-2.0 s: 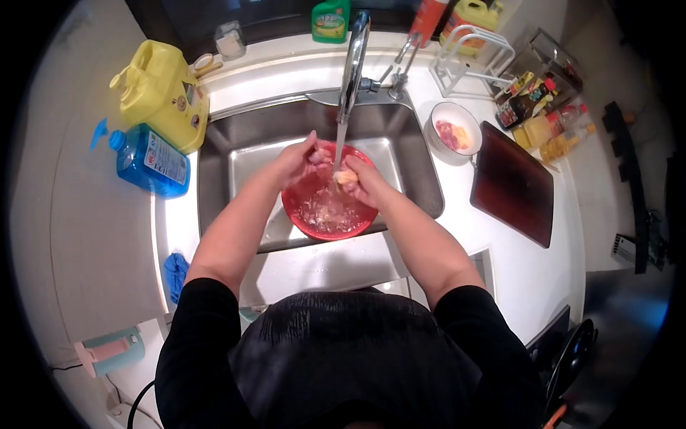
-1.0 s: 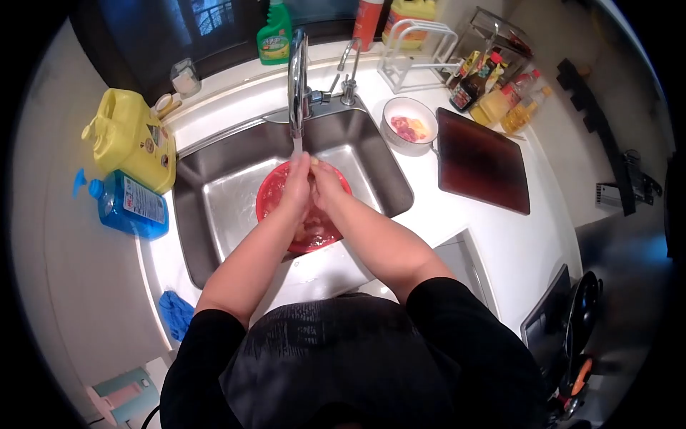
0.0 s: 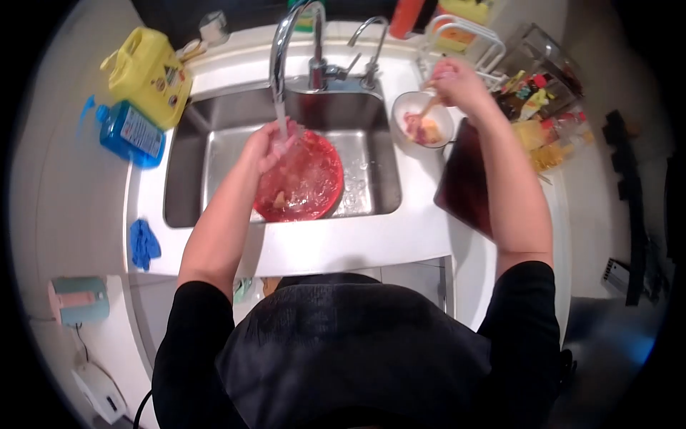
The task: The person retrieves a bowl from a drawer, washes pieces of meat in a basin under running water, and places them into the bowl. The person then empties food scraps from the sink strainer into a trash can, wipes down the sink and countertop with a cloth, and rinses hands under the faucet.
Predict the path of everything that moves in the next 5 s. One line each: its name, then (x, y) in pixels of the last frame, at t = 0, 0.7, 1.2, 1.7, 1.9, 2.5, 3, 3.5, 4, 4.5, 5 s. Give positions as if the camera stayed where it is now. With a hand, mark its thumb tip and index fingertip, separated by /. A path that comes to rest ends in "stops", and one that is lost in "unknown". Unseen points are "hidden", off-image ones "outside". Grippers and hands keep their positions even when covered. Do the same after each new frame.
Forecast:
handful of raw meat: hidden hidden (290, 160) (279, 151) (277, 160) (287, 150) (284, 151) (302, 139) (351, 133) (419, 124) (419, 124)
handful of raw meat: hidden hidden hidden hidden hidden hidden hidden hidden hidden (287, 174) (276, 157)
left hand: (281, 125)/(291, 123) (284, 198)/(289, 195) (284, 137)/(295, 138) (267, 137)/(278, 139) (276, 136)/(286, 146) (276, 139)/(283, 147) (258, 119)/(280, 124) (280, 151)/(285, 156) (298, 212)/(298, 203) (285, 181)/(291, 176) (276, 138)/(286, 150)
right hand: (431, 84)/(434, 79) (325, 179)/(323, 170) (308, 139)/(288, 145) (281, 151)/(283, 143) (280, 150)/(281, 147) (291, 137)/(287, 140) (278, 139)/(277, 140) (294, 130)/(298, 122) (354, 124)/(354, 121) (325, 164)/(325, 141) (288, 148)/(291, 144)

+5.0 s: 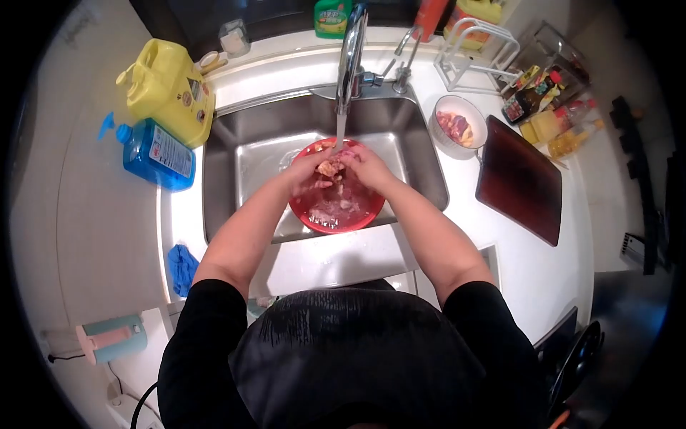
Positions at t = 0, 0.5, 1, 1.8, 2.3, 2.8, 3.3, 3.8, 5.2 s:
handful of raw meat: (330, 168) (338, 159) (341, 165) (339, 159) (337, 166) (340, 162) (336, 151) (380, 187) (465, 139)
left hand: (330, 149)/(339, 160) (344, 166)/(344, 164) (337, 163)/(339, 166) (330, 141)/(335, 151) (329, 143)/(331, 153) (338, 147)/(340, 151) (326, 147)/(326, 146) (325, 219)/(328, 217) (328, 202)/(319, 182)
right hand: (342, 159)/(343, 154) (336, 153)/(342, 148) (337, 149)/(336, 155) (338, 143)/(335, 144) (332, 151)/(331, 154) (340, 149)/(345, 146) (336, 146)/(337, 140) (380, 180)/(386, 182) (363, 171)/(361, 166)

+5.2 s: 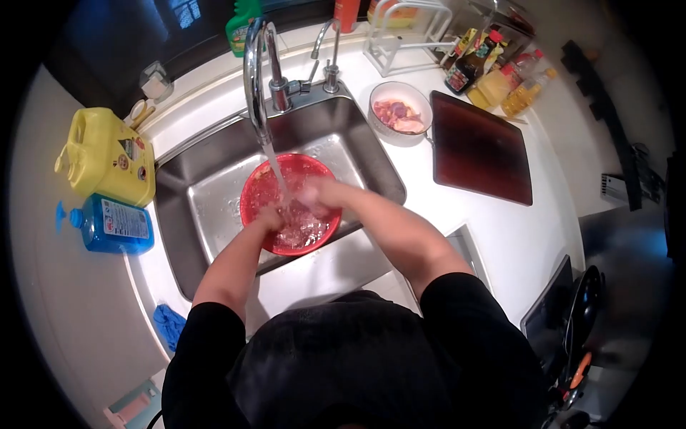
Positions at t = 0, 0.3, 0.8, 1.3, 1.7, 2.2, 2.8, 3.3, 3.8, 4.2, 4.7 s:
handful of raw meat: hidden hidden (286, 202) (276, 195) (284, 191) (287, 184) (297, 196) (386, 103) hidden hidden hidden
handful of raw meat: hidden hidden hidden hidden hidden hidden hidden hidden hidden (290, 204) (277, 193)
left hand: (287, 223)/(274, 203) (296, 237)/(297, 222) (289, 208)/(291, 205) (263, 174)/(268, 171) (264, 186)/(271, 183) (273, 178)/(275, 168) (261, 178)/(268, 169) (275, 186)/(277, 183) (315, 221)/(307, 212) (284, 199)/(292, 194) (261, 172)/(271, 174)
right hand: (309, 188)/(307, 183) (337, 192)/(334, 190) (328, 154)/(327, 142) (274, 177)/(272, 172) (296, 162)/(293, 161) (290, 155)/(272, 165) (280, 185)/(280, 188) (377, 96)/(379, 98) (361, 150)/(358, 128) (305, 181)/(301, 185) (287, 173)/(276, 176)

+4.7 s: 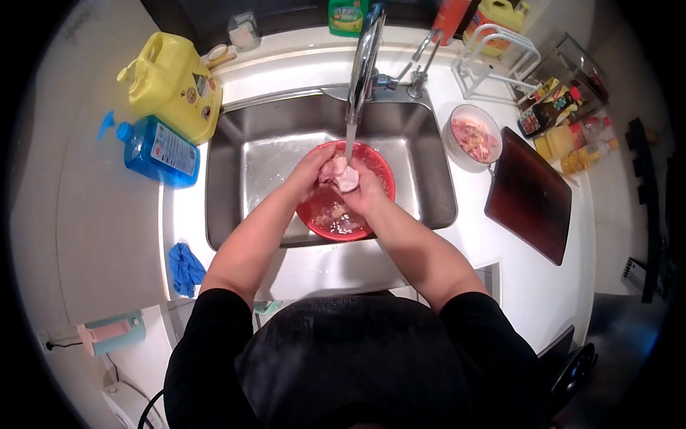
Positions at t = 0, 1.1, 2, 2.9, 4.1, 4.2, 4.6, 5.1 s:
handful of raw meat: (341, 174) (374, 166) (337, 189) (344, 159) (482, 120) (474, 130) stops
left hand: (334, 149)/(343, 155) (323, 176)/(326, 168) (339, 169)/(350, 167) (325, 141)/(337, 132) (334, 181)/(326, 171) (333, 190)/(320, 175) (350, 209)/(347, 196) (345, 174)/(357, 171)
right hand: (356, 159)/(344, 158) (383, 161)/(376, 153) (353, 168)/(349, 167) (356, 145)/(349, 138) (475, 130)/(475, 116) (474, 138)/(475, 123) (433, 175)/(427, 161) (361, 161)/(349, 169)

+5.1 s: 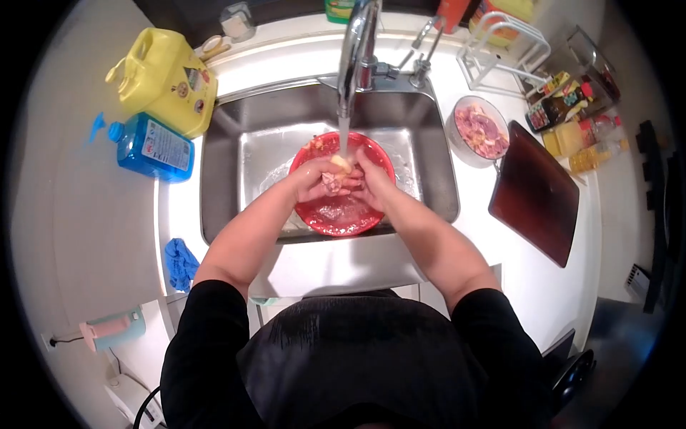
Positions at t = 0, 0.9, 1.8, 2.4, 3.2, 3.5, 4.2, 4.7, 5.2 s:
handful of raw meat: (337, 174) (343, 161) (477, 123) stops
handful of raw meat: hidden hidden hidden hidden (335, 176) (332, 162) (332, 134) (356, 140) (376, 137)
left hand: (340, 169)/(353, 166) (326, 136)/(331, 134) (346, 180)/(347, 167) (330, 159)/(336, 149) (327, 157)/(336, 162) (323, 146)/(341, 150) (325, 137)/(334, 125) (345, 147)/(339, 125) (358, 151)/(373, 147)
right hand: (358, 155)/(346, 163) (347, 145)/(343, 141) (475, 127)/(477, 117) (368, 184)/(361, 172) (342, 176)/(336, 166) (326, 165)/(320, 145) (336, 140)/(330, 133) (349, 139)/(352, 130) (364, 151)/(360, 147)

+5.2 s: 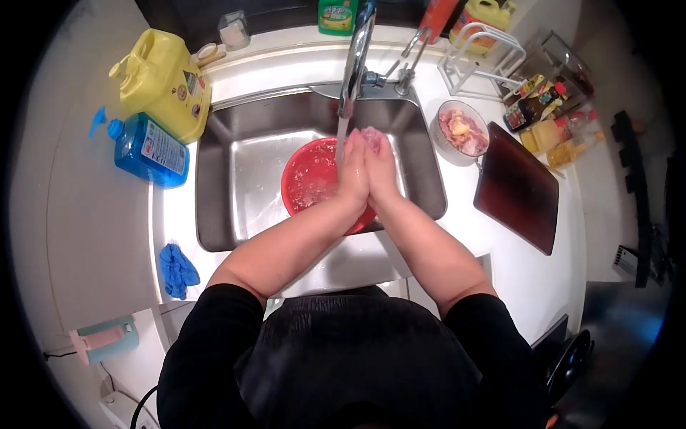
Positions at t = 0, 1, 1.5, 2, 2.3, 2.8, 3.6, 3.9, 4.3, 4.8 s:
handful of raw meat: (370, 138) (458, 127) hidden hidden hidden hidden hidden hidden hidden hidden
handful of raw meat: hidden hidden hidden (330, 185) (342, 173) (365, 172) (326, 163) (325, 163) (359, 139) (371, 158)
left hand: (354, 151)/(367, 148) (427, 151)/(418, 140) (324, 222)/(324, 206) (331, 171)/(335, 172) (333, 155)/(328, 147) (352, 218)/(352, 211) (318, 134)/(340, 138) (321, 133)/(339, 132) (339, 140)/(358, 139) (364, 159)/(379, 160)
right hand: (359, 151)/(354, 148) (456, 119)/(460, 116) (444, 110)/(451, 97) (346, 163)/(334, 173) (339, 152)/(328, 153) (363, 159)/(363, 155) (351, 144)/(338, 142) (326, 150)/(331, 137) (340, 149)/(342, 140) (373, 166)/(370, 156)

